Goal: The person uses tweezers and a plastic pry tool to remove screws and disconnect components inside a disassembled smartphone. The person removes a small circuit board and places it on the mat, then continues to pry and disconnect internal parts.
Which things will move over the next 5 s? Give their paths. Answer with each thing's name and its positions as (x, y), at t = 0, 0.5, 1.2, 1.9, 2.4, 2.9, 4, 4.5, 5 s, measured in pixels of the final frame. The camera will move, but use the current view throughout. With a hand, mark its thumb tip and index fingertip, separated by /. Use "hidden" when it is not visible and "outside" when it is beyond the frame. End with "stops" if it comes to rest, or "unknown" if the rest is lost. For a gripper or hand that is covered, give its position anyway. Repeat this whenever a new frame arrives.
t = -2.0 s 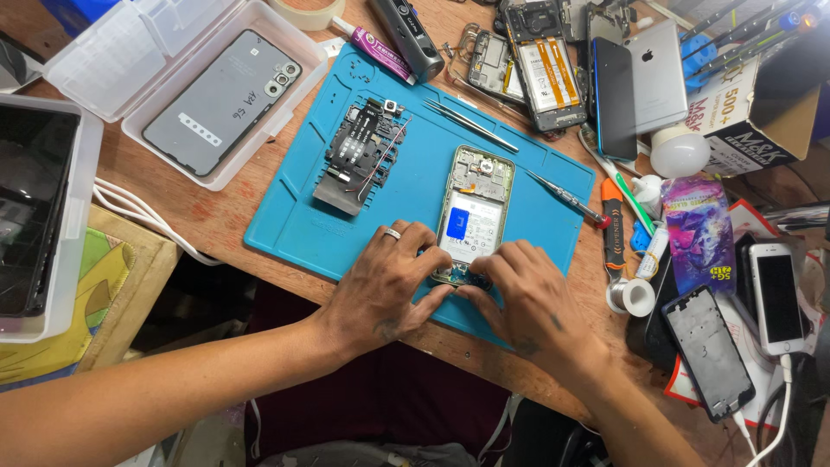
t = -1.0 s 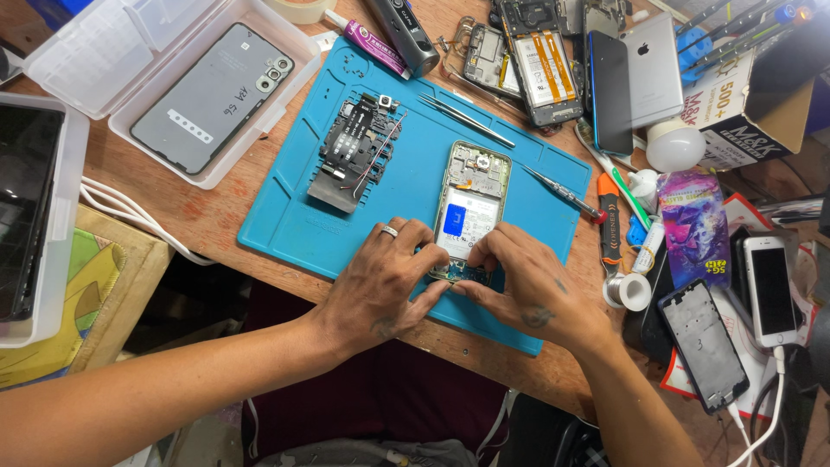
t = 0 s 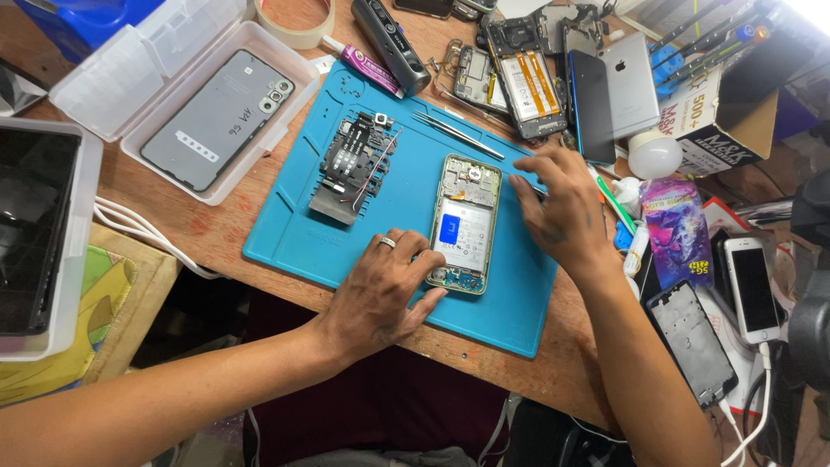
metal tweezers: (459, 135) (458, 138) (484, 137) (549, 228) (552, 231) (519, 253) (493, 258) (464, 262) (423, 249)
left hand: (439, 294)/(434, 263) (440, 293)/(434, 262) (442, 293)/(435, 265) (441, 296)/(435, 263) (439, 295)/(434, 265) (438, 297)/(433, 264) (439, 296)/(434, 260) (440, 297)/(436, 262) (412, 245)/(386, 194)
right hand: (514, 180)/(520, 165) (489, 152)/(494, 146) (485, 147)/(499, 140) (530, 237)/(538, 230) (527, 237)/(525, 230) (486, 267)/(482, 254) (470, 272)/(471, 259) (460, 275)/(457, 263) (448, 271)/(427, 248)

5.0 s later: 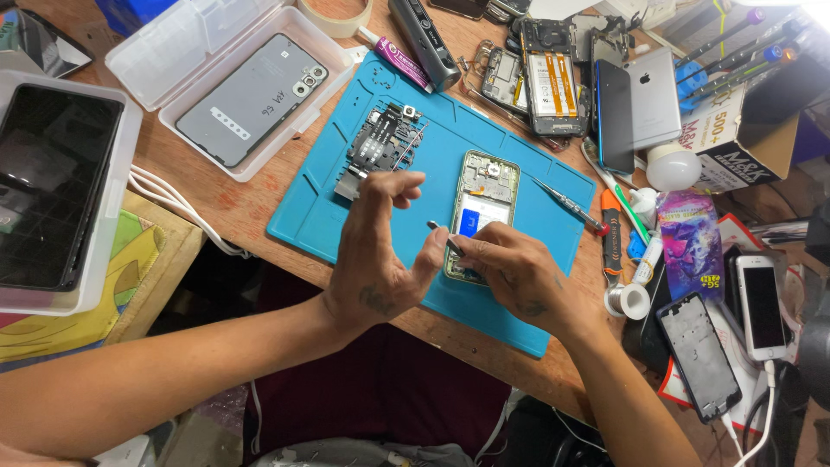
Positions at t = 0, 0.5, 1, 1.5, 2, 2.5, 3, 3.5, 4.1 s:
left hand: (439, 232)/(419, 180) (441, 242)/(432, 242) (446, 243)/(437, 246) (453, 258)/(448, 256) (475, 287)/(475, 276) (469, 269)/(466, 256) (462, 263)/(457, 247) (470, 262)/(461, 249) (470, 265)/(456, 259)
right hand: (467, 265)/(449, 240) (478, 251)/(465, 230) (525, 248)/(521, 232) (524, 250)/(522, 231) (489, 294)/(486, 272) (489, 275)/(490, 259) (513, 234)/(511, 223) stops

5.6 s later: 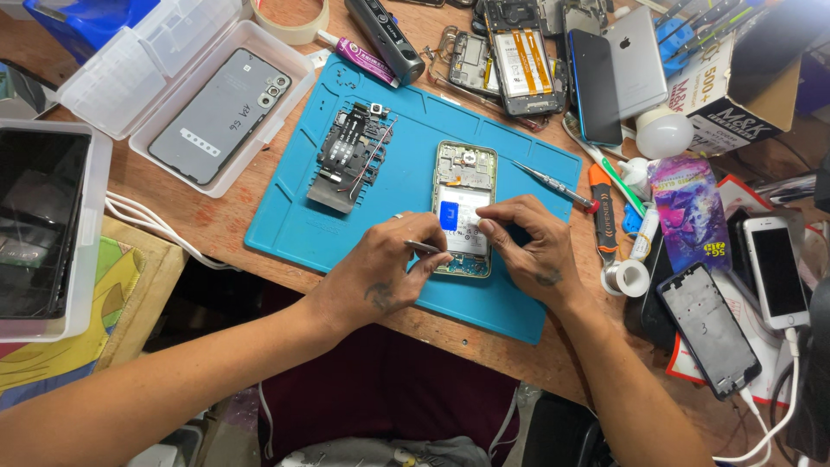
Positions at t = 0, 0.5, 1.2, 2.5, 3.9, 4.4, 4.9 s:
metal tweezers: (423, 246) (413, 245) (392, 253) (419, 256) hidden hidden hidden
left hand: (451, 260)/(441, 251) (444, 261)/(434, 256) (429, 264)/(426, 260) (446, 269)/(442, 264) (410, 265)/(422, 264) (439, 261)/(446, 251) (437, 270)/(446, 256)
right hand: (480, 228)/(480, 213) (480, 228)/(480, 214) (481, 227)/(479, 214) (464, 273)/(462, 252) (485, 238)/(489, 222) (488, 221)/(490, 207) (489, 223)/(490, 210)

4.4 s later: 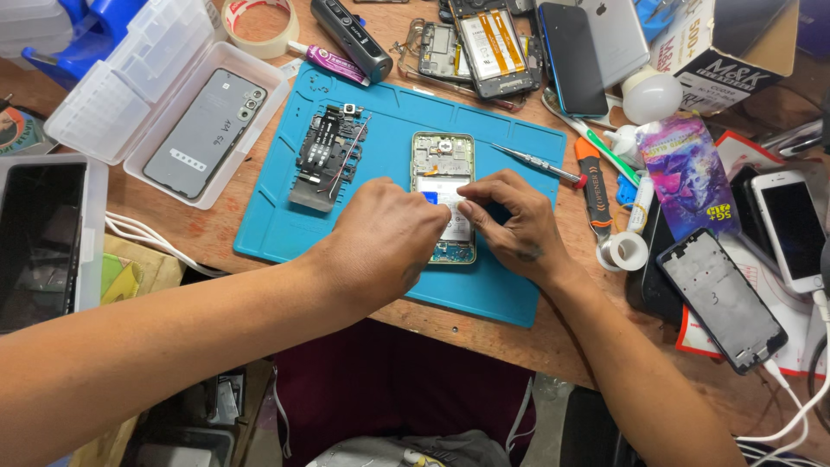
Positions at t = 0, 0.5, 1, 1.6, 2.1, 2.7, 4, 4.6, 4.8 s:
left hand: (411, 250)/(416, 239) (413, 260)/(420, 245) (415, 260)/(418, 248) (419, 258)/(414, 250) (401, 261)/(428, 222) (402, 252)/(408, 245) (415, 259)/(413, 262) (408, 253)/(424, 240) (395, 259)/(415, 240)

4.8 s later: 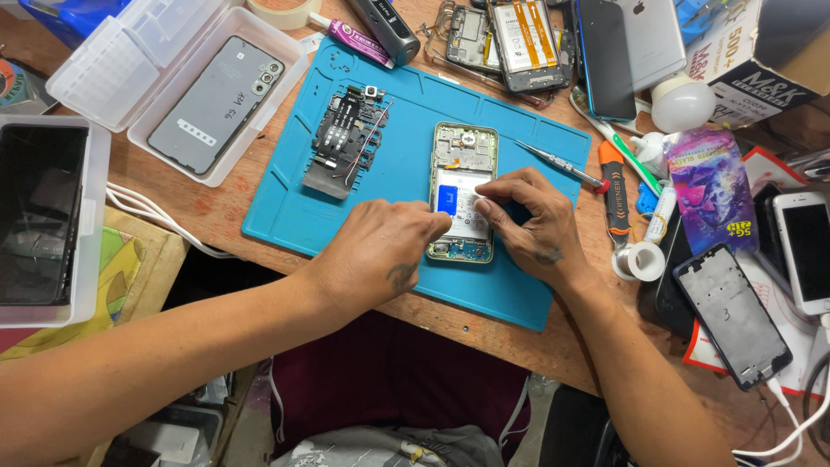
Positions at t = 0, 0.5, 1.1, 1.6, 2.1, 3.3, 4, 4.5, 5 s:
metal tweezers: hidden hidden hidden (435, 260) (425, 248) (426, 193) stops
left hand: (413, 251)/(436, 233) (418, 243)/(422, 243) (412, 249)/(413, 252) (420, 265)/(427, 261) (440, 268)/(441, 238) (424, 222)/(420, 226) (427, 216)/(421, 221) (427, 221)/(423, 226) (419, 219)/(416, 222)
right hand: (477, 206)/(479, 193) (476, 206)/(478, 193) (476, 205)/(478, 192) (446, 268)/(446, 243) (457, 257)/(453, 243) (479, 161)/(479, 145) outside outside (499, 27)/(499, 16)

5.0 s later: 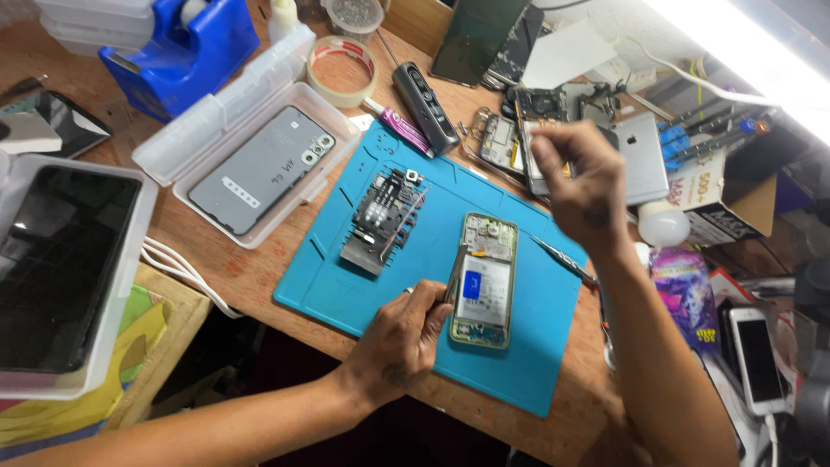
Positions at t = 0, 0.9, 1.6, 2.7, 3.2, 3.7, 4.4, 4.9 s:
metal tweezers: (454, 280) (561, 320) (551, 318) (548, 314) (547, 315) (543, 324) (541, 323) (537, 313)
left hand: (448, 306)/(443, 308) (454, 365)/(451, 335) (453, 358)/(461, 354) (462, 348)/(471, 344) (451, 344)/(468, 336) (465, 352)/(477, 334) (469, 363)/(463, 331) (467, 365)/(464, 335)
right hand: (534, 146)/(532, 135) (532, 337)/(544, 319) (525, 330)/(535, 314) (519, 330)/(531, 312) (521, 332)/(533, 312) (515, 334)/(531, 320) (510, 333)/(527, 316) (508, 328)/(522, 308)

